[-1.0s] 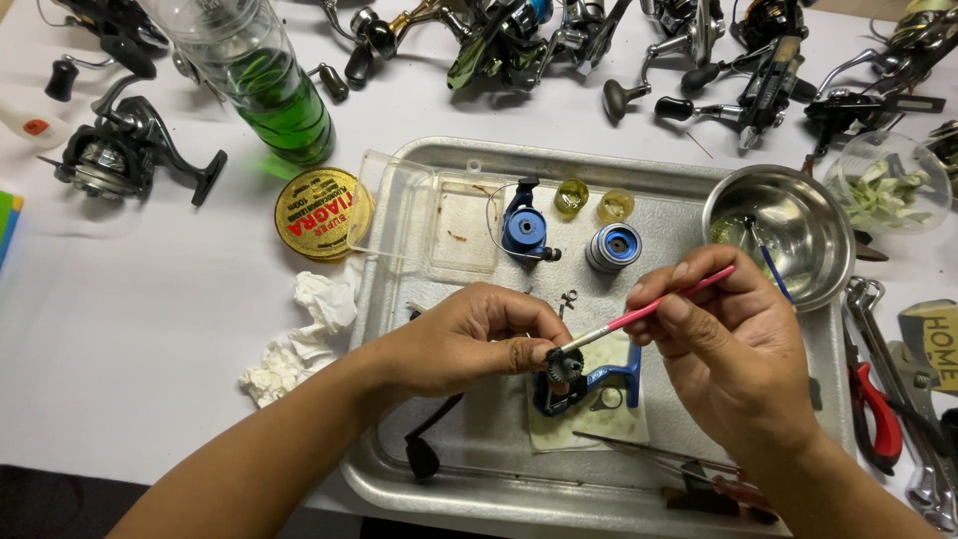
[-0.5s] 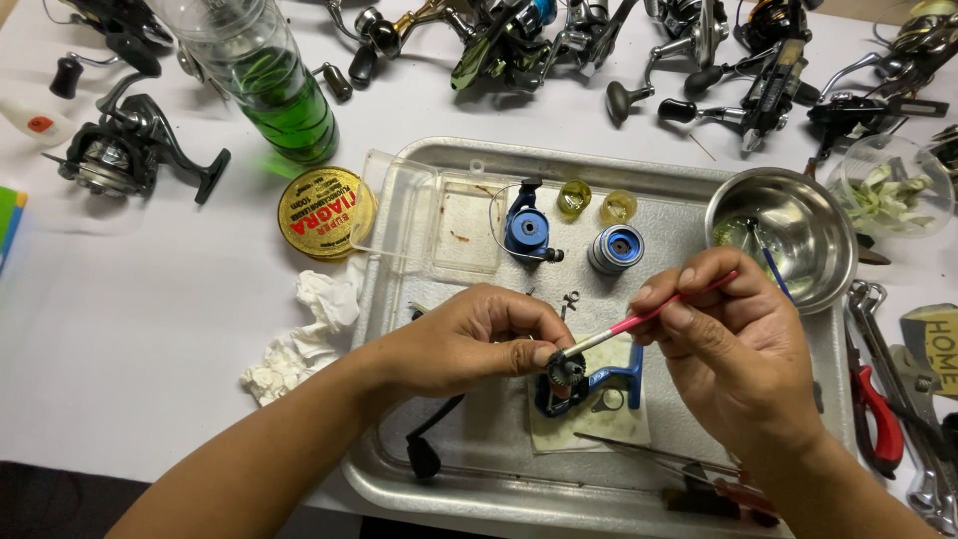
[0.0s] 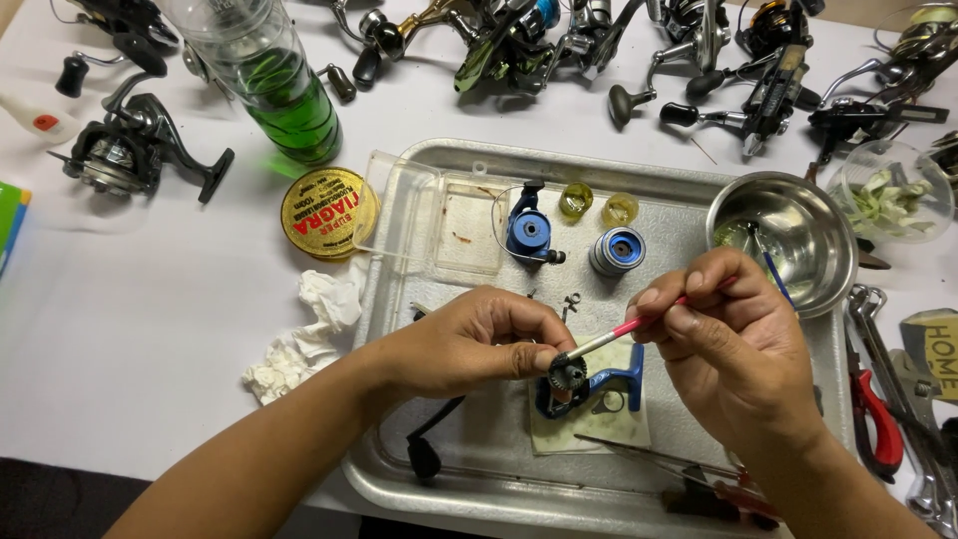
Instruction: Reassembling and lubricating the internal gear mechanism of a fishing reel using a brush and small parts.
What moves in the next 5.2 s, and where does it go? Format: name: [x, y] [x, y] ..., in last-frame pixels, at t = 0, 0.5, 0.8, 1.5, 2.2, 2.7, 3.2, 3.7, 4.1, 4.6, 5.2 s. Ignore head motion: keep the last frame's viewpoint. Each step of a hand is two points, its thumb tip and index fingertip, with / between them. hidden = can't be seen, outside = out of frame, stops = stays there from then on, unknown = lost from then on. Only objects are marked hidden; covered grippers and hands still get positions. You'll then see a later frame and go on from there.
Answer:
small pink-handled brush: [641, 320] [647, 316] [641, 321] [653, 318] [665, 322] stops
round grey drive gear: [567, 373] [567, 374] [566, 375] [561, 368] [560, 348] [558, 327] stops
left hand: [557, 362]/[574, 373] [555, 364]/[571, 374] [553, 365]/[574, 376] [553, 360]/[570, 375] [552, 341]/[570, 353] [547, 329]/[562, 329] [551, 331]/[563, 324] [550, 333]/[559, 320] stops
right hand: [678, 316]/[696, 296] [688, 311]/[708, 290] [676, 317]/[699, 299] [696, 315]/[722, 297] [716, 319]/[744, 308] [721, 319]/[750, 309] [732, 319]/[762, 305] [714, 319]/[743, 304] [709, 318]/[743, 305] [722, 319]/[752, 313] [710, 325]/[744, 320]

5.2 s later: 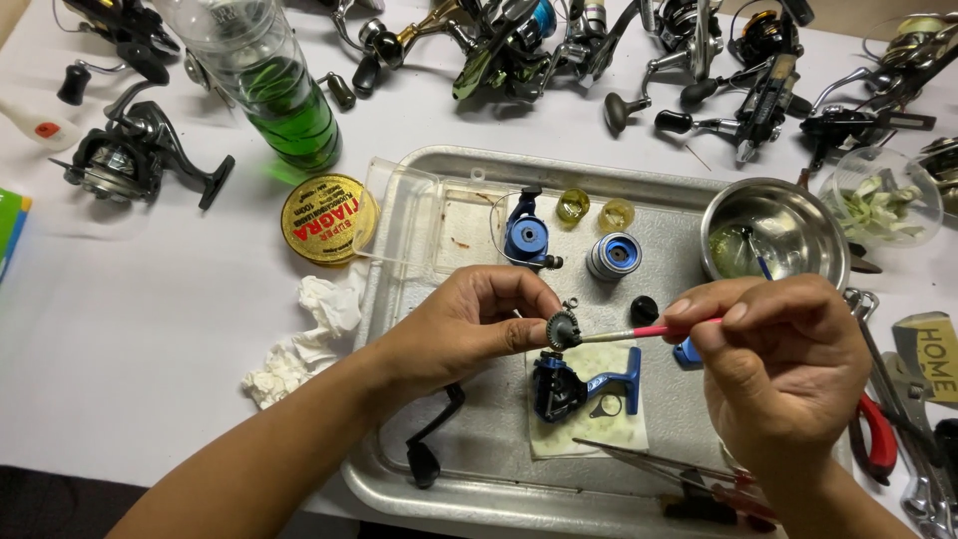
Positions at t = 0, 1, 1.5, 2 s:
small pink-handled brush: [657, 329] [757, 251] [592, 121] [494, 159]
round grey drive gear: [563, 331] [561, 353] [561, 410] [557, 420]
left hand: [553, 336]/[557, 322] [550, 356]/[559, 346] [546, 408]/[557, 399] [539, 417]/[555, 408]
right hand: [706, 329]/[739, 324] [817, 227]/[801, 202] [567, 119]/[535, 25] [495, 175]/[491, 163]

